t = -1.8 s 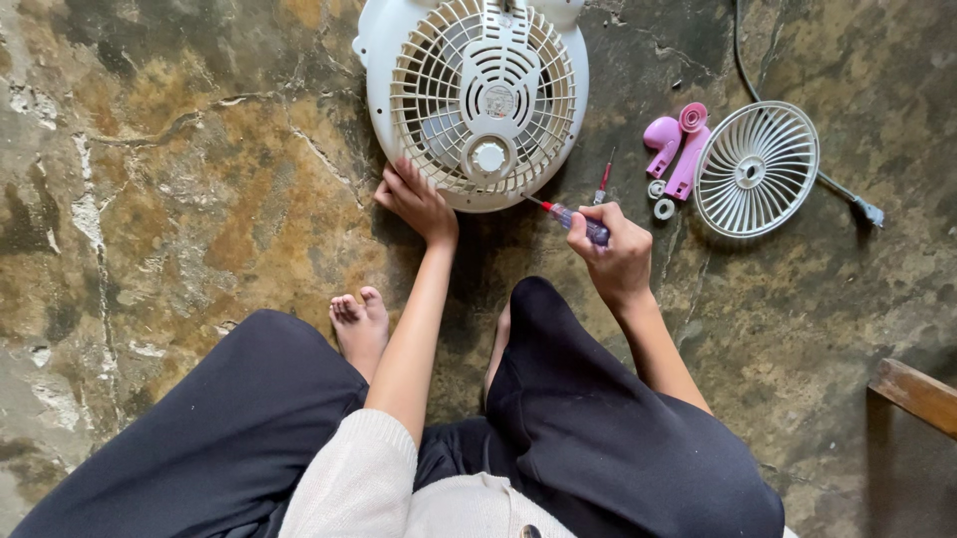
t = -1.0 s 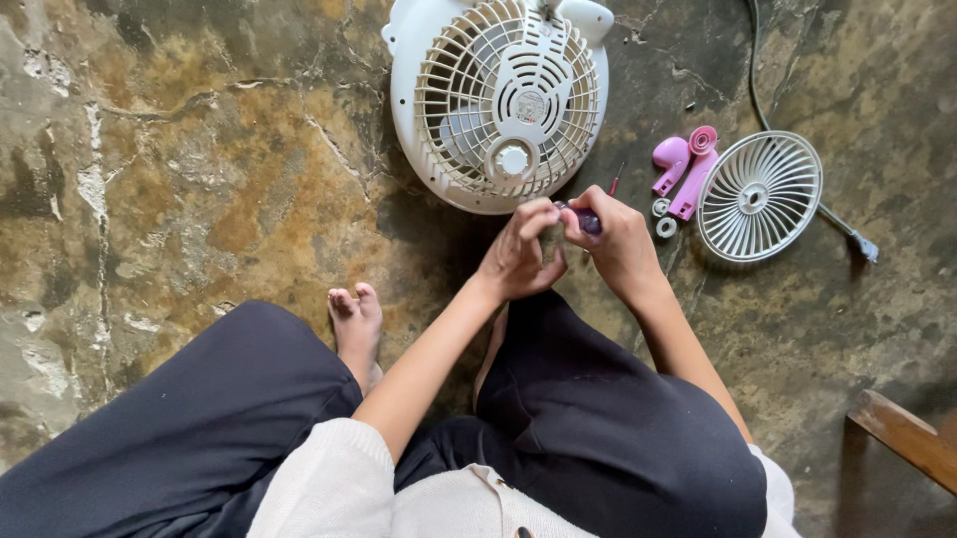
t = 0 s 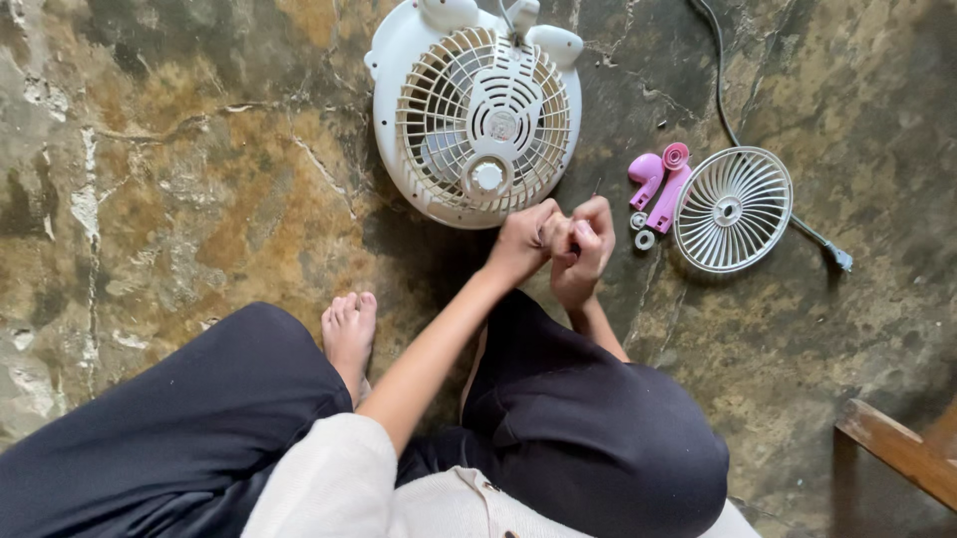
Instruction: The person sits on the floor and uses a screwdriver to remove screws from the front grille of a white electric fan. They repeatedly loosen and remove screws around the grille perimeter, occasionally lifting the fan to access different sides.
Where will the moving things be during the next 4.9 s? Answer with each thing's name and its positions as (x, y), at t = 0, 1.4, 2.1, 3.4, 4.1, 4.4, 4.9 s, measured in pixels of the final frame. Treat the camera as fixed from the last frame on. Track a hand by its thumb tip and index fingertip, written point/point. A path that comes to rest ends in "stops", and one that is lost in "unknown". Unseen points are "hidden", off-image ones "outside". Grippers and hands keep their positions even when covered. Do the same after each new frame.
purple and red handled screwdriver: (562, 233) (563, 231) (557, 219) (554, 231) (548, 225) (537, 223) (551, 231)
left hand: (573, 223)/(560, 214) (568, 255)/(576, 202) (569, 216)/(569, 206) (567, 255)/(571, 223) (552, 208)/(544, 191) (548, 242)/(548, 227) (543, 206)/(548, 194)
right hand: (585, 219)/(582, 224) (554, 248)/(548, 261) (564, 215)/(571, 209) (566, 235)/(570, 238) (549, 211)/(559, 198) (530, 243)/(525, 238) (537, 229)/(555, 210)

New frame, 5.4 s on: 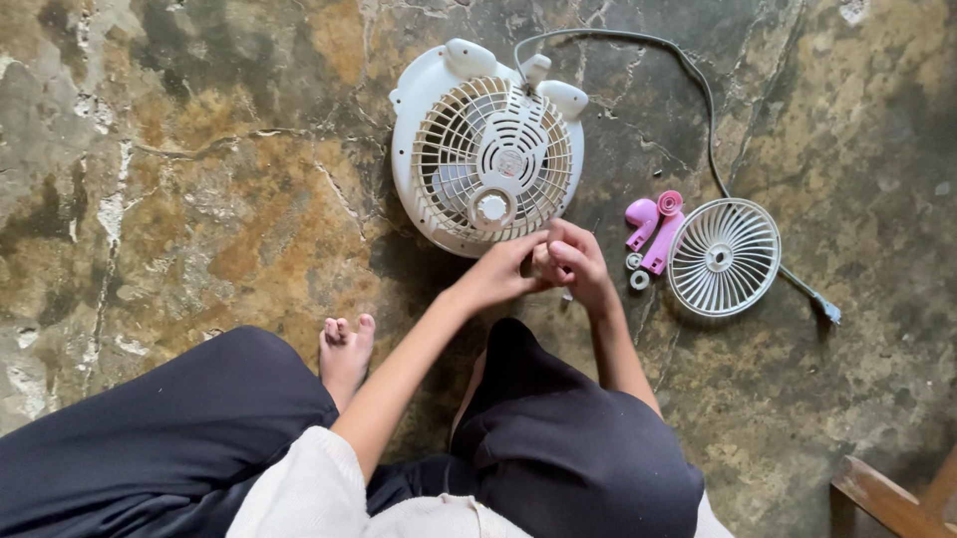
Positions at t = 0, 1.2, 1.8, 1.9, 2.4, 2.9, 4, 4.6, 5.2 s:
purple and red handled screwdriver: (544, 260) (524, 257) (532, 248) (532, 249) (529, 247) (538, 237) (533, 247) (553, 245) (553, 253)
left hand: (558, 280)/(558, 243) (543, 271)/(546, 264) (534, 237)/(548, 214) (541, 236)/(549, 222) (533, 267)/(546, 246) (531, 254)/(539, 229) (531, 251)/(530, 236) (488, 212)/(460, 184) (412, 152)/(424, 162)
right hand: (554, 243)/(560, 256) (517, 268)/(522, 263) (524, 257)/(545, 248) (524, 257)/(545, 246) (550, 258)/(533, 241) (536, 241)/(556, 235) (539, 267)/(525, 231) (531, 254)/(538, 218) (538, 253)/(552, 228)

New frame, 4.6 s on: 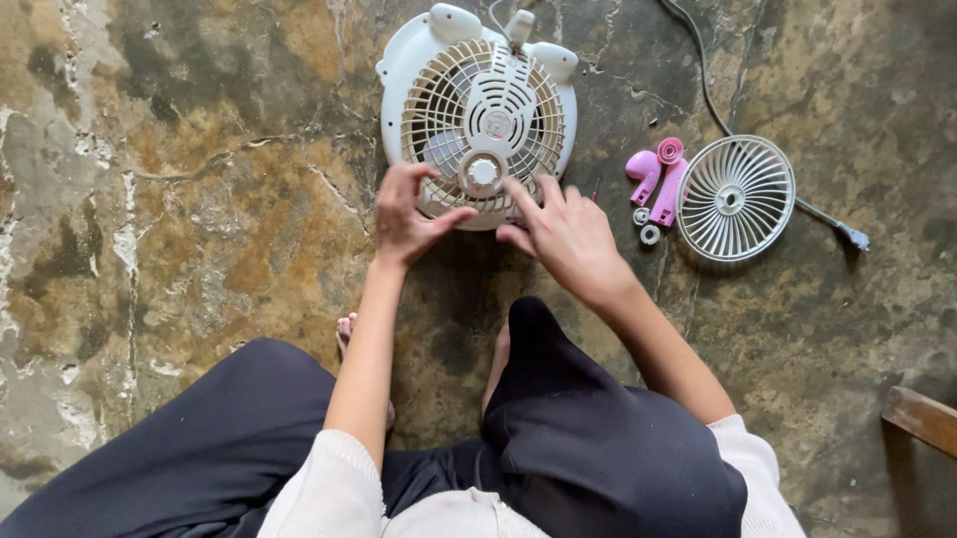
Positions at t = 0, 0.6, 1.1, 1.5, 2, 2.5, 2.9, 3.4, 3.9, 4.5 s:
white electric fan: (478, 121) (473, 125) (469, 126) (467, 128) (467, 121) (583, 109) (611, 156) (612, 157) (610, 149) (542, 69)
purple and red handled screwdriver: (529, 224) (536, 230) (534, 230) (631, 187) (558, 172) hidden hidden hidden hidden (566, 186)
left hand: (462, 198)/(430, 172) (381, 145)/(399, 151) (378, 146)/(398, 153) (376, 149)/(397, 157) (387, 138)/(387, 141) (541, 200)/(488, 176) (605, 255)/(590, 210) (627, 237)/(619, 185) (637, 218)/(619, 161) (496, 95)/(463, 69)
right hand: (508, 238)/(510, 197) (520, 232)/(532, 204) (536, 230)/(536, 212) (643, 218)/(655, 208) (550, 198)/(575, 190) (538, 175)/(509, 160) (518, 189)/(484, 176) (539, 217)/(511, 199) (524, 202)/(499, 185) (528, 198)/(531, 190)

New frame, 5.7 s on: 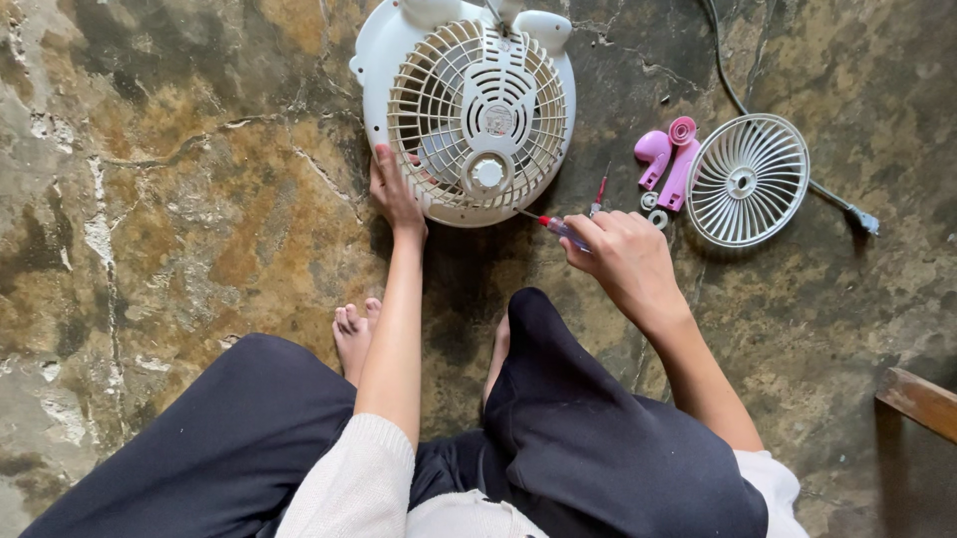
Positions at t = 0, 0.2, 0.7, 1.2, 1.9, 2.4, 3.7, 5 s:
white electric fan: (468, 112) (467, 113) (487, 105) stops
left hand: (380, 157)/(385, 143) (379, 156)/(392, 143) (400, 145)/(389, 137) (560, 271)/(540, 214) (551, 233)/(551, 212) (554, 234)/(552, 207) (550, 244)/(557, 206) (544, 225)/(549, 203)
right hand: (568, 244)/(574, 224) (563, 243)/(564, 220) (561, 240)/(559, 227) (562, 242)/(566, 228) (573, 243)/(545, 231) (557, 238)/(572, 228) (579, 250)/(565, 225) (547, 242)/(576, 210)

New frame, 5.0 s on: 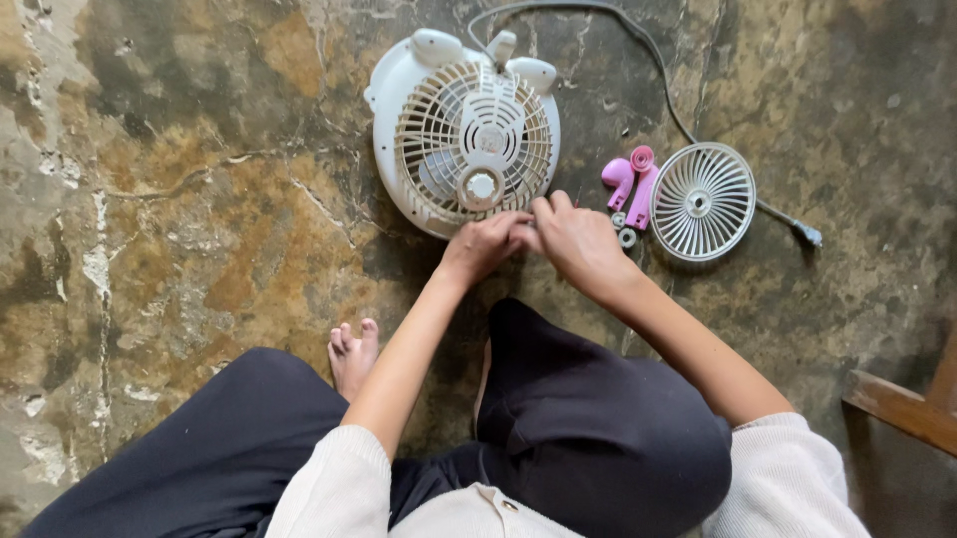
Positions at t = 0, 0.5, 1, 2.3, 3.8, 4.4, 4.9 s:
purple and red handled screwdriver: (531, 226) (535, 225) (537, 223) (532, 232) (553, 219) (606, 219) (565, 222)
left hand: (519, 238)/(522, 218) (520, 250)/(527, 218) (525, 243)/(526, 228) (524, 250)/(526, 221) (477, 217)/(470, 210) (384, 147)/(396, 168) (393, 142)/(397, 154)
right hand: (521, 244)/(544, 216) (545, 239)/(541, 227) (531, 230)/(548, 221) (534, 245)/(543, 234) (541, 250)/(524, 226) (617, 254)/(620, 252) (545, 272)/(556, 268)

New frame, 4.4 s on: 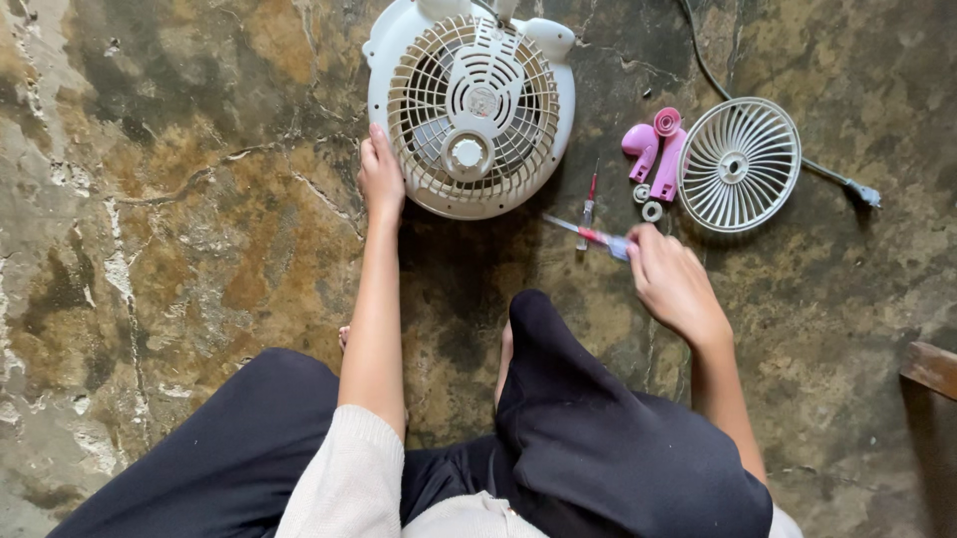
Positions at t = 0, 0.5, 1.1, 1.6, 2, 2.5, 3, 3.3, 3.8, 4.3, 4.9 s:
white electric fan: (471, 105) (471, 107) (556, 94) (576, 125) (555, 72) (432, 103) (446, 106) (445, 108) (440, 116) (441, 127) (445, 133)
purple and red handled screwdriver: (598, 238) (565, 219) (566, 213) (568, 206) (569, 197) (569, 197) (569, 197) (569, 197) (504, 216) (509, 224) (462, 188)
left hand: (375, 128)/(392, 147) (381, 125)/(390, 134) (570, 190)/(525, 142) (613, 210)/(587, 161) (527, 113)/(486, 78) (362, 157)/(369, 146) (408, 182)/(391, 176) (377, 171)/(376, 169) (380, 192)/(371, 178) (417, 209)/(409, 207) (434, 218)/(405, 216)
right hand: (630, 244)/(634, 240) (555, 256)/(567, 250) (502, 204)/(494, 181) (568, 233)/(545, 201) (511, 191)/(493, 185) (682, 112)/(686, 106) (644, 93)/(650, 86) (669, 90)/(667, 80) (529, 272)/(504, 247) (553, 246)/(570, 227) (539, 236)/(564, 215)

